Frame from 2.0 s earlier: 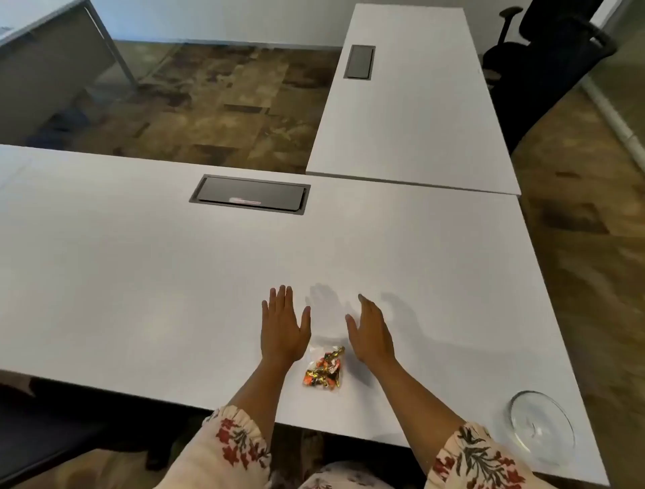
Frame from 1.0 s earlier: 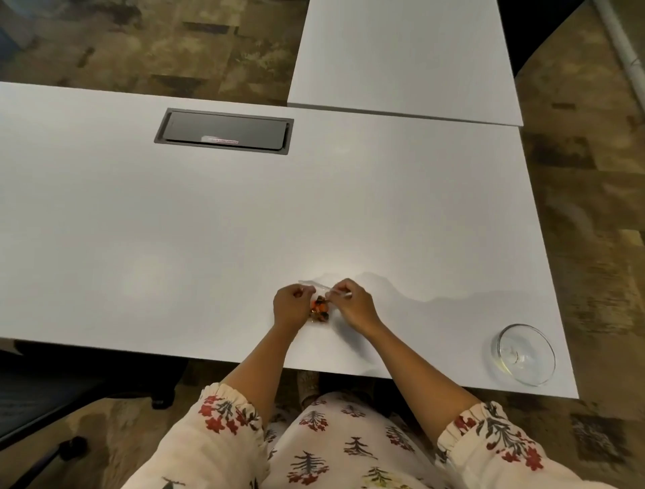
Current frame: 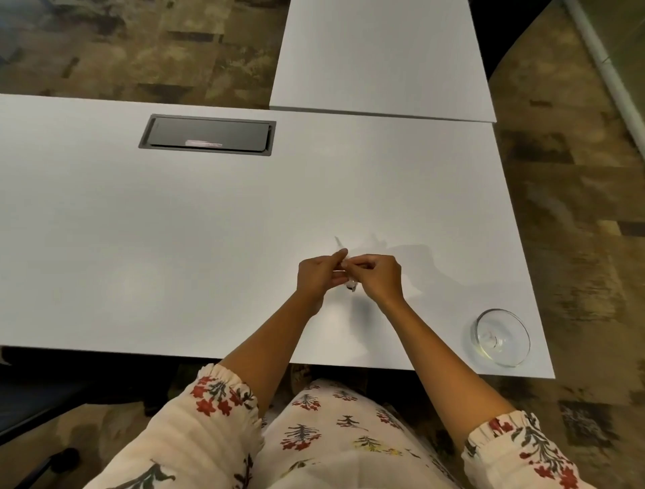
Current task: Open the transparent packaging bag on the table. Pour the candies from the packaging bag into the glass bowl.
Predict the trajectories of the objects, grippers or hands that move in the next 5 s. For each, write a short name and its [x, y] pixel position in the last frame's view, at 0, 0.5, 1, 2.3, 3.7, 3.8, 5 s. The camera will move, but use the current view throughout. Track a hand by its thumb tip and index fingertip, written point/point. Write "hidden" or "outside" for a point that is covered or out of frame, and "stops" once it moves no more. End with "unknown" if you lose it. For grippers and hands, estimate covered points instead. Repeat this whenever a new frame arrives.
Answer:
transparent plastic bag: [347, 266] [350, 255] [363, 257] [403, 284] [530, 344] [533, 342] [518, 307]
orange wrapped candies: [351, 284] [355, 274] [363, 274] [396, 291] [534, 342] [528, 338] [503, 340]
left hand: [344, 255]/[347, 264] [350, 255]/[354, 260] [355, 257]/[360, 262] [399, 274]/[387, 278] [482, 338]/[485, 316] [481, 346]/[491, 321] [458, 325]/[453, 305]
right hand: [343, 262]/[345, 262] [359, 256]/[360, 258] [375, 252]/[370, 255] [424, 264]/[400, 274] [536, 327]/[531, 339] [537, 325]/[533, 335] [538, 286]/[533, 288]

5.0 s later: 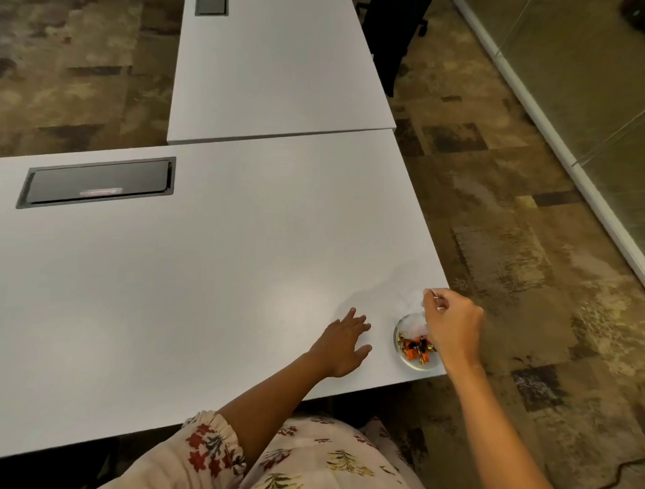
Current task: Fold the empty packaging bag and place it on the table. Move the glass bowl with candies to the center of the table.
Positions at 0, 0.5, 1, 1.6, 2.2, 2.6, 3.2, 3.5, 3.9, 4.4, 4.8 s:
transparent plastic bag: [421, 313] [316, 288] [243, 317] [212, 331] [201, 336] stops
orange wrapped candies: [416, 349] [416, 349] [416, 349] [416, 349] [416, 349] [416, 349] [409, 334] [384, 314] [326, 275] [291, 241] [284, 233]
glass bowl: [419, 342] [419, 342] [419, 342] [419, 342] [419, 342] [419, 342] [409, 333] [385, 312] [327, 274] [292, 242] [285, 232]
left hand: [370, 341]/[367, 320] [281, 291]/[300, 304] [216, 326]/[215, 328] [185, 343]/[174, 360] [296, 296]/[285, 289] [381, 298]/[380, 293] [383, 308]/[404, 317] [351, 287]/[376, 295] [290, 258]/[316, 262] [258, 238]/[277, 237] [256, 229]/[271, 226]
right hand: [430, 292]/[429, 292] [330, 295]/[325, 293] [284, 319]/[278, 318] [293, 320]/[285, 317] [391, 310]/[386, 304] [451, 336]/[440, 327] [438, 328]/[420, 322] [408, 304]/[391, 299] [352, 264]/[334, 261] [314, 228]/[300, 230] [308, 217]/[294, 221]

